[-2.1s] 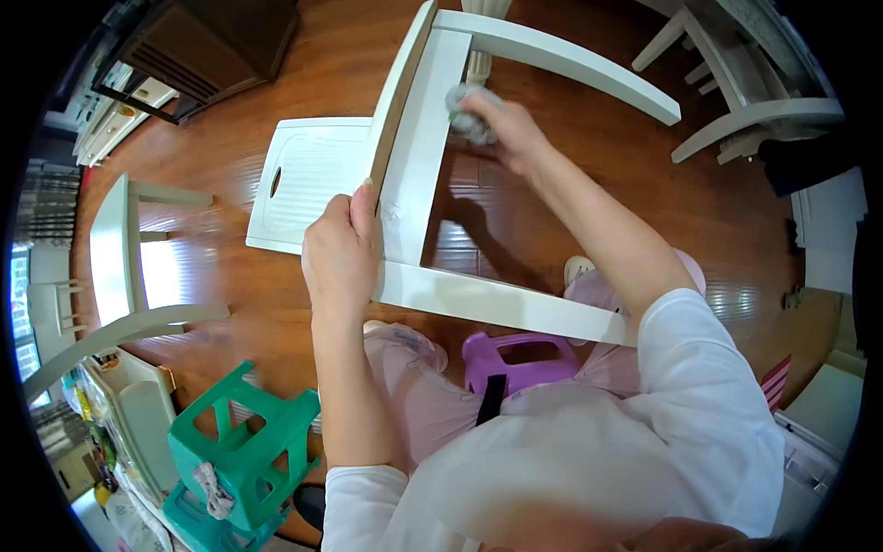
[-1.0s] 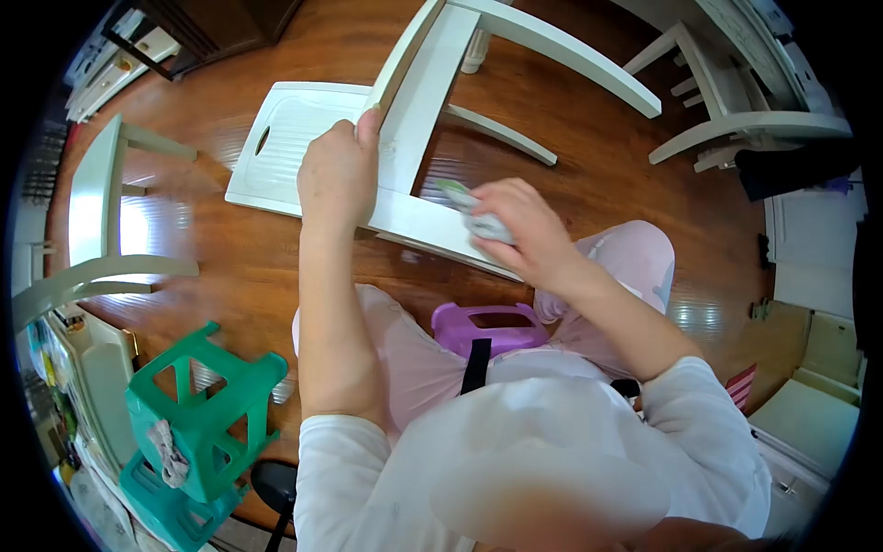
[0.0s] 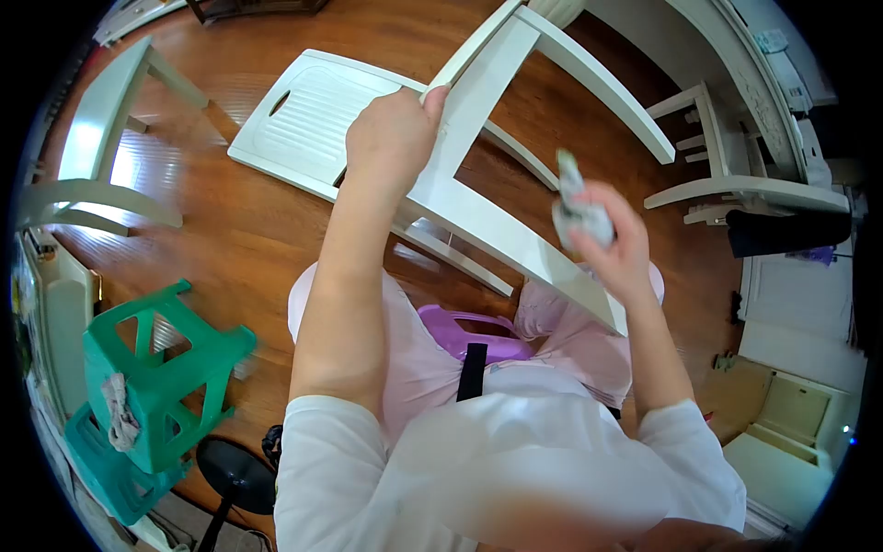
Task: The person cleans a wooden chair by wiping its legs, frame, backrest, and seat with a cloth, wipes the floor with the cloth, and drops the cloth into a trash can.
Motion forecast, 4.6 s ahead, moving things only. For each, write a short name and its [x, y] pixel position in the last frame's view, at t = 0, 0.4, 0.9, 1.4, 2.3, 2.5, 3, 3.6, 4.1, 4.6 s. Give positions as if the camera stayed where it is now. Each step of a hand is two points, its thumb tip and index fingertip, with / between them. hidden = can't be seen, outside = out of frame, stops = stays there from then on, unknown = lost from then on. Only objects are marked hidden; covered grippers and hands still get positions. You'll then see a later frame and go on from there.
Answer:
white wooden chair: [455, 116] [458, 116] [448, 122] [434, 149] [424, 157] [424, 159] [430, 148] [429, 135] [428, 138] [425, 156]
grey and green cloth: [579, 210] [493, 216] [491, 232] [469, 240] [585, 298] [610, 321] [596, 312] [632, 319] [640, 325] [623, 330]
left hand: [445, 88]/[412, 131] [445, 85]/[412, 125] [433, 86]/[410, 123] [432, 87]/[417, 110] [426, 81]/[413, 109] [425, 83]/[412, 112] [429, 84]/[405, 94] [417, 80]/[393, 92] [418, 79]/[407, 94] [429, 80]/[414, 110]
right hand: [572, 238]/[575, 199] [506, 259]/[495, 224] [492, 272]/[483, 230] [475, 279]/[456, 251] [586, 336]/[576, 320] [611, 356]/[600, 342] [594, 339]/[587, 327] [618, 330]/[636, 302] [632, 327]/[638, 296] [622, 319]/[627, 297]

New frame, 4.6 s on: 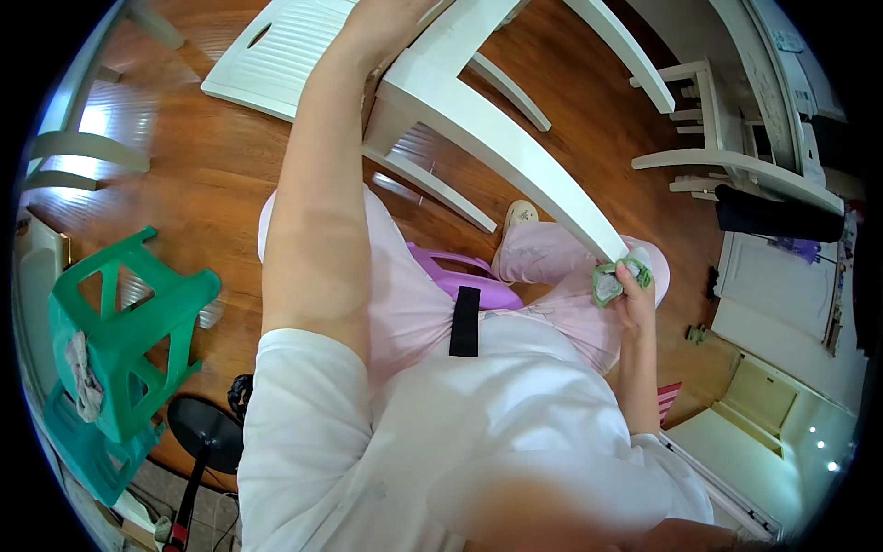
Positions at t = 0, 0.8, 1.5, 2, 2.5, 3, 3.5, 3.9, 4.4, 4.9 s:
white wooden chair: [425, 66] [429, 64] [433, 85] [444, 91] [438, 92] [437, 85] [439, 83] [438, 73] [444, 66] [467, 30]
grey and green cloth: [617, 279] [606, 296] [416, 153] [372, 152] [338, 153] [418, 153] [452, 195] [414, 140] [474, 202] [424, 241]
left hand: outside/[417, 21] outside/[420, 23] [452, 22]/[425, 43] [450, 25]/[424, 40] [449, 22]/[421, 28] [446, 21]/[420, 33] [448, 15]/[418, 26] [444, 10]/[412, 18] [448, 6]/[422, 14] [445, 12]/[426, 15]
right hand: [617, 266]/[622, 245] [606, 286]/[604, 281] [393, 135]/[387, 145] [370, 176]/[369, 181] [368, 140]/[356, 138] [443, 158]/[426, 139] [460, 195]/[457, 190] [449, 123]/[442, 117] [470, 205]/[471, 197] [428, 245]/[432, 234]

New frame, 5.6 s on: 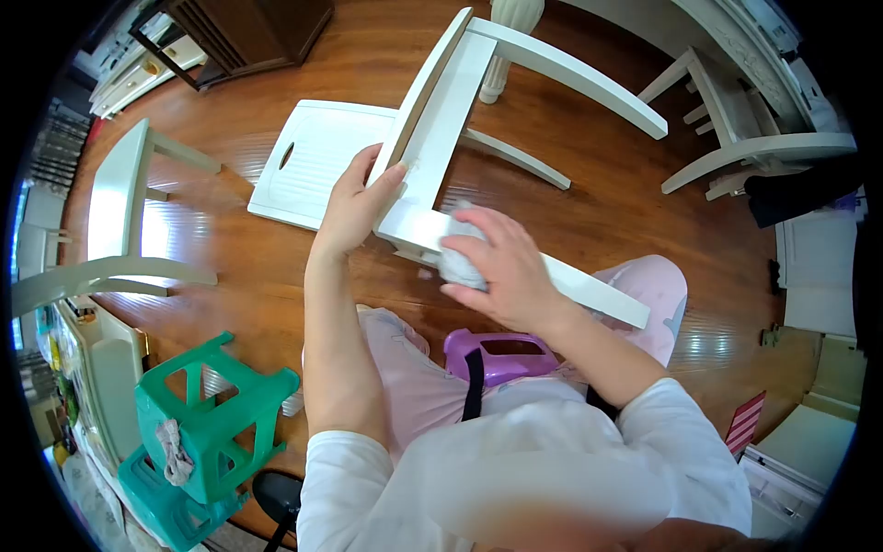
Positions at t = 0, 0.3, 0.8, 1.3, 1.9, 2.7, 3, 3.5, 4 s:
white wooden chair: [428, 145] [413, 150] [419, 95] [439, 114] [443, 113] [446, 110] [439, 118] [413, 143] [397, 219]
grey and green cloth: [461, 255] [599, 295] [425, 153] [501, 34] [632, 108] [657, 130] [656, 176] [481, 85] [487, 215]
right hand: [458, 289]/[450, 245] [601, 307]/[605, 282] [428, 170]/[419, 134] [502, 46]/[503, 20] [628, 122]/[637, 93] [650, 130]/[673, 123] [668, 165]/[667, 172] [479, 93]/[485, 63] [485, 217]/[470, 197]

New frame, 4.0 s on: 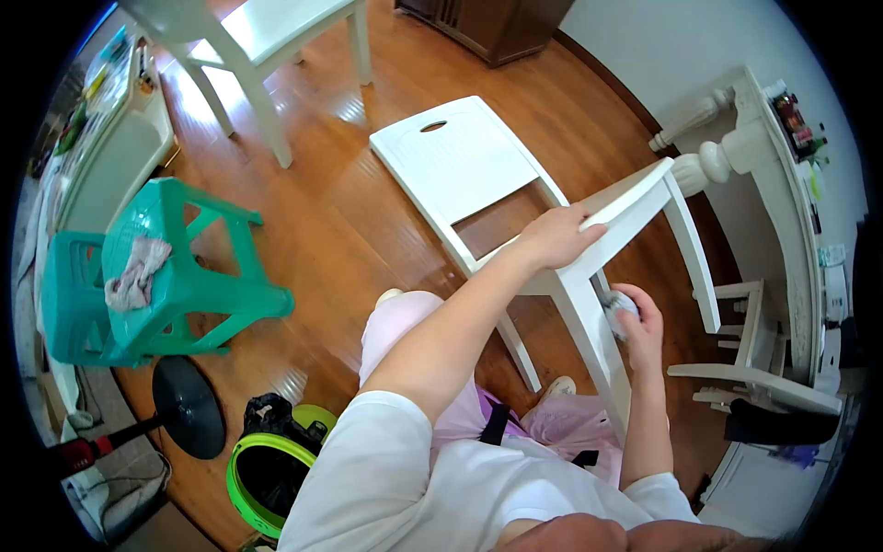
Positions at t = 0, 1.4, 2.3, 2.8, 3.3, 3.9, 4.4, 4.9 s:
white wooden chair: [573, 269] [551, 268] [556, 253] [556, 239] [558, 246] [616, 225] [594, 236] [617, 249]
grey and green cloth: [620, 312] [590, 376] [633, 295] [647, 267] hidden hidden hidden [625, 403]
left hand: [604, 229]/[586, 217] [588, 176]/[576, 190] [415, 202]/[412, 211] [424, 188]/[420, 196] [401, 155]/[396, 157] [458, 15]/[449, 15] [542, 17]/outside [494, 75]/[482, 68]
right hand: [619, 312]/[615, 292] [592, 373]/[601, 354] [654, 252]/[631, 257] [646, 226]/[632, 236] [685, 285]/[680, 281] [683, 339]/[678, 327] [608, 366]/[606, 355] [623, 387]/[626, 378]

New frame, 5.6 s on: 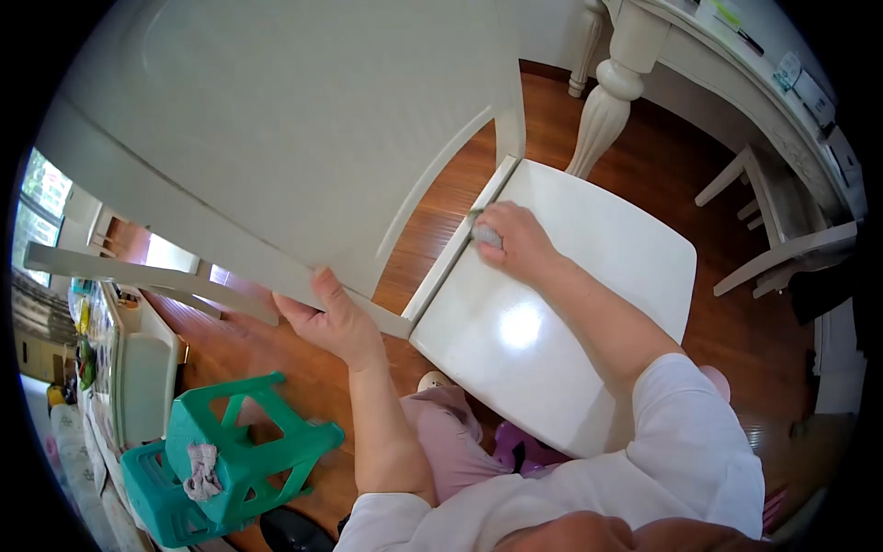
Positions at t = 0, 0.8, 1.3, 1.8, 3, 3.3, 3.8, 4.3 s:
white wooden chair: [504, 283] [485, 297] [502, 242] [484, 270] [455, 308] [467, 279] [453, 314] [467, 298]
grey and green cloth: [484, 232] [509, 122] [434, 185] [490, 80] [129, 34] [189, 239] [423, 218] [226, 82]
left hand: [315, 265]/[297, 258] [288, 302]/[302, 264] [299, 299]/[300, 261] [291, 306]/[303, 265] [287, 303]/[305, 263] [282, 307]/[300, 265] [282, 296]/[310, 273] [290, 296]/[309, 270]
right hand: [491, 239]/[488, 217] [498, 114]/[513, 101] [413, 202]/[427, 180] [469, 75]/[482, 60] unknown

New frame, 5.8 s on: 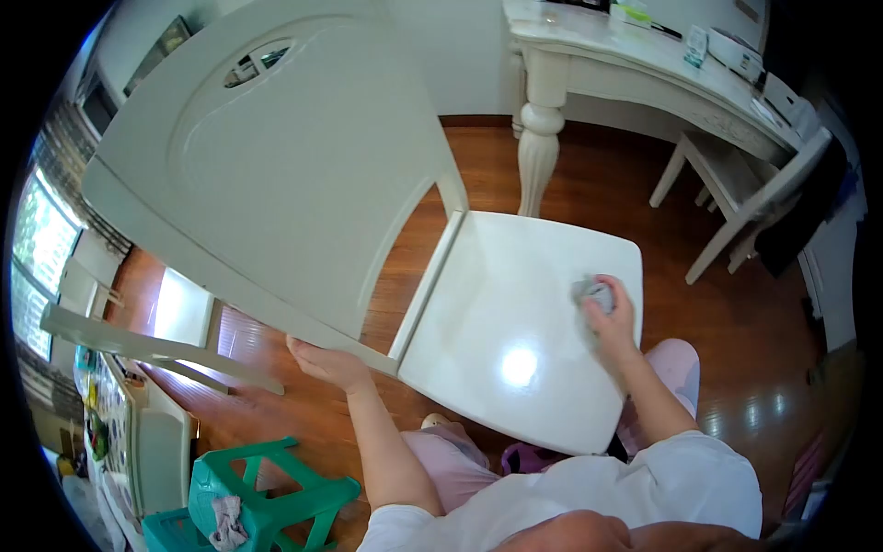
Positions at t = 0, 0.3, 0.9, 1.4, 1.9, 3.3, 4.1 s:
white wooden chair: [462, 297] [481, 300] [458, 318] [438, 328] [318, 351] [297, 370] [277, 352]
grey and green cloth: [595, 294] [647, 320] [639, 361] [632, 353] [521, 291] [464, 309] [398, 242]
left hand: [294, 340]/[303, 318] [296, 342]/[306, 319] [298, 346]/[313, 317] [281, 348]/[324, 331] [215, 429]/[219, 394] [208, 456]/[210, 430] [205, 427]/[204, 414]
right hand: [588, 300]/[593, 283] [638, 325]/[651, 310] [635, 334]/[619, 335] [626, 329]/[606, 326] [509, 270]/[494, 274] [446, 302]/[455, 304] [374, 237]/[375, 238]

